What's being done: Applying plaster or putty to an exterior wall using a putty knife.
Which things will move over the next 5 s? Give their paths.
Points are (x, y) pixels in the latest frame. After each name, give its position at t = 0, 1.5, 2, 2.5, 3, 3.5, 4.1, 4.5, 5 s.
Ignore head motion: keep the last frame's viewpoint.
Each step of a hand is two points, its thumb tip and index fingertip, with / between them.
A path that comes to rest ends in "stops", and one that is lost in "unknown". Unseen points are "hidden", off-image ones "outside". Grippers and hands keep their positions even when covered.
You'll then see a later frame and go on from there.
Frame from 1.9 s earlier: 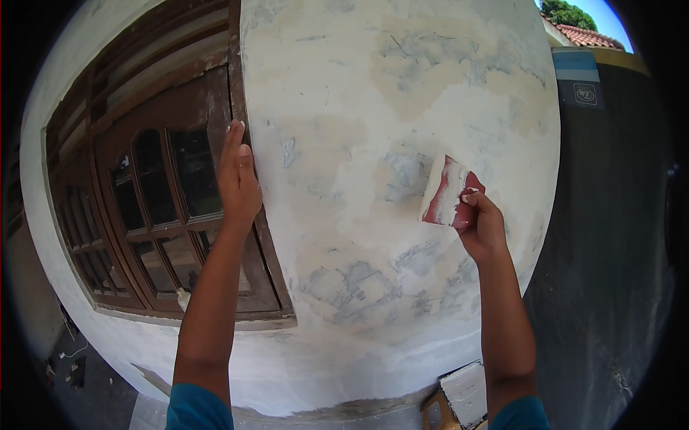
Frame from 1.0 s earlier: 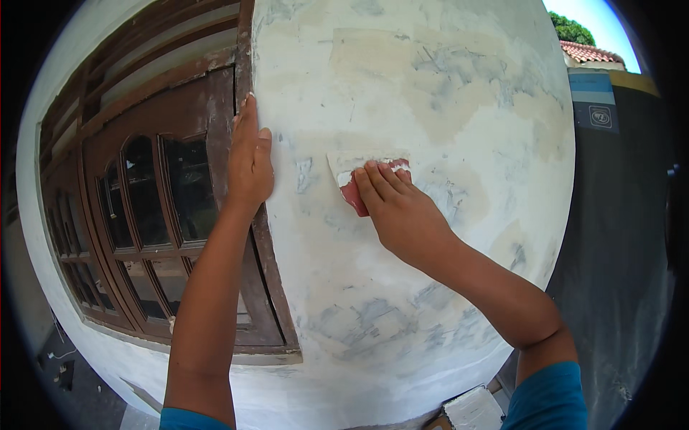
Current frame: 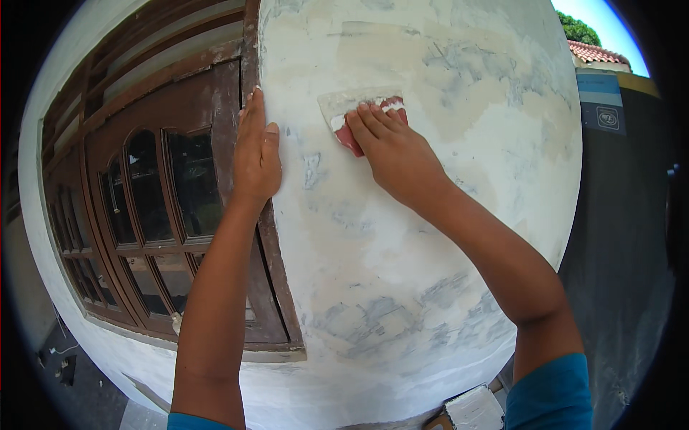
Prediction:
red putty knife: (360, 114) (378, 9) (402, 16) (388, 48) (395, 109) (393, 204) (395, 219) (394, 399) (448, 421)
right hand: (376, 130)/(361, 111) (395, 40)/(372, 19) (431, 43)/(405, 24) (423, 75)/(400, 56) (432, 123)/(406, 109) (426, 209)/(408, 190) (417, 245)/(399, 218) (401, 412)/(401, 399) (453, 427)/(456, 419)

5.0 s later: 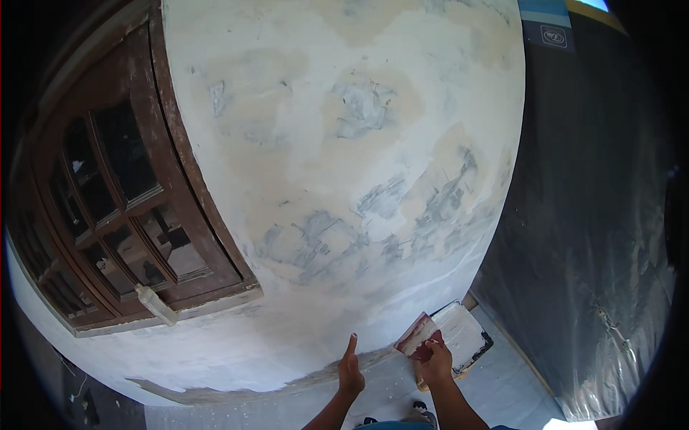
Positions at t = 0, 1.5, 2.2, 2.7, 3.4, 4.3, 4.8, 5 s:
red putty knife: (420, 338) (437, 345) (446, 337) (447, 339) (448, 339) (450, 340) stops
left hand: (341, 354)/(335, 328) (419, 353)/(431, 358) unknown
right hand: (426, 344)/(428, 335) (438, 341)/(437, 343) (451, 335)/(449, 333) (453, 341)/(453, 338) (452, 342)/(452, 338) (454, 341)/(453, 337) (459, 339)/(457, 334) unknown

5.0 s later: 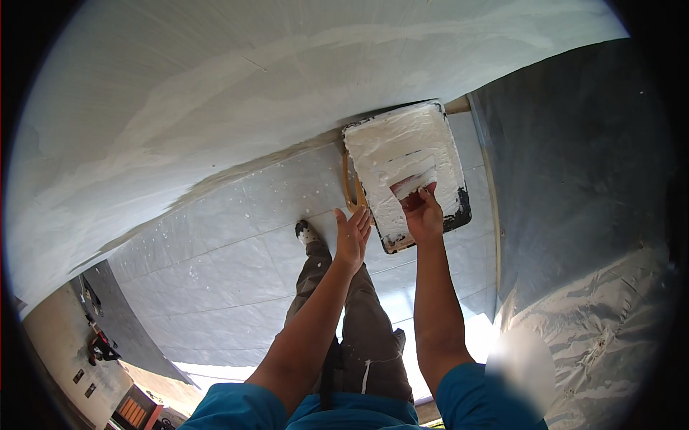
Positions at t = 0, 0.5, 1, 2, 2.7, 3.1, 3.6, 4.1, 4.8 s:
red putty knife: (413, 185) (417, 183) (496, 149) hidden hidden hidden hidden hidden hidden

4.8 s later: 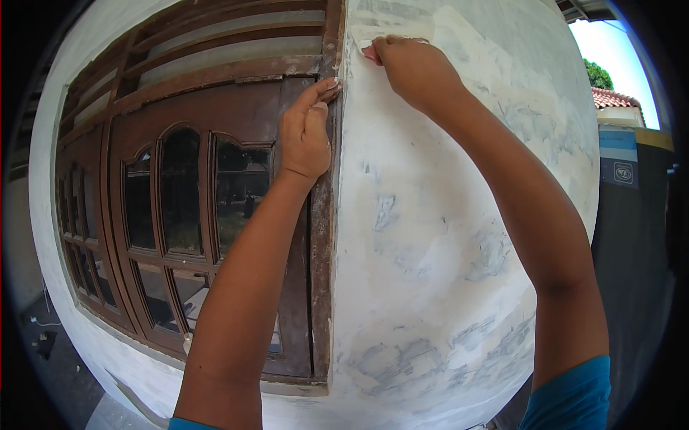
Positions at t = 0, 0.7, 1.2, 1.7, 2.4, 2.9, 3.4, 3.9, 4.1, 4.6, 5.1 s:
red putty knife: (369, 47) (380, 109) (418, 98) (423, 61) (432, 120) (435, 166) (449, 187) (407, 87) (415, 199) (357, 61) (407, 334)
left hand: (318, 103)/(334, 83) (305, 107)/(323, 87) (306, 108)/(326, 87) (308, 104)/(330, 84) (304, 106)/(326, 84) (295, 109)/(316, 88) (295, 110)/(316, 88) (300, 103)/(323, 84) (295, 106)/(316, 87) (289, 91)/(306, 75) (306, 251)/(318, 208)
right hand: (398, 61)/(384, 50) (402, 126)/(384, 109) (434, 120)/(422, 100) (444, 81)/(425, 54) (471, 27)/(457, 27) (467, 164)/(452, 162) (479, 189)/(464, 178) (425, 108)/(412, 85) (437, 204)/(432, 185) (385, 80)/(373, 70) (424, 352)/(419, 329)

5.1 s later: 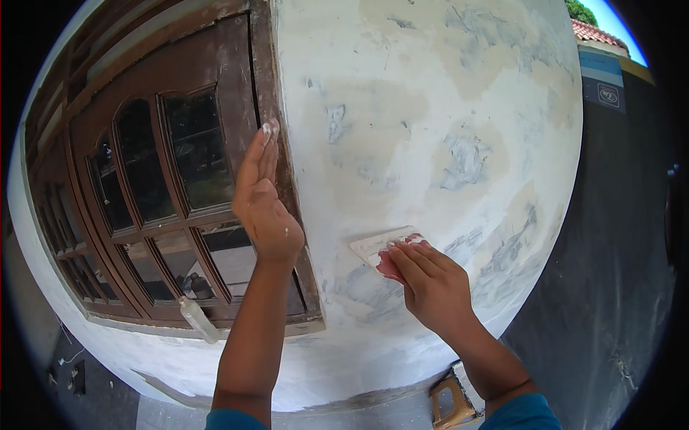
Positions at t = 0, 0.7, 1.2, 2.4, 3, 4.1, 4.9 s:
red putty knife: (386, 250) (465, 375) (494, 393) (472, 387) (476, 390) (483, 386) (495, 369)
left hand: (258, 175)/(267, 130) (392, 369)/(407, 372) (420, 390)/(425, 403) (449, 388)/(455, 397) unknown
right hand: (408, 269)/(398, 244) (474, 382)/(471, 373) (498, 394)/(497, 392) (478, 383)/(474, 384) (483, 388)/(481, 389) (488, 389)/(487, 387) (501, 371)/(500, 368)

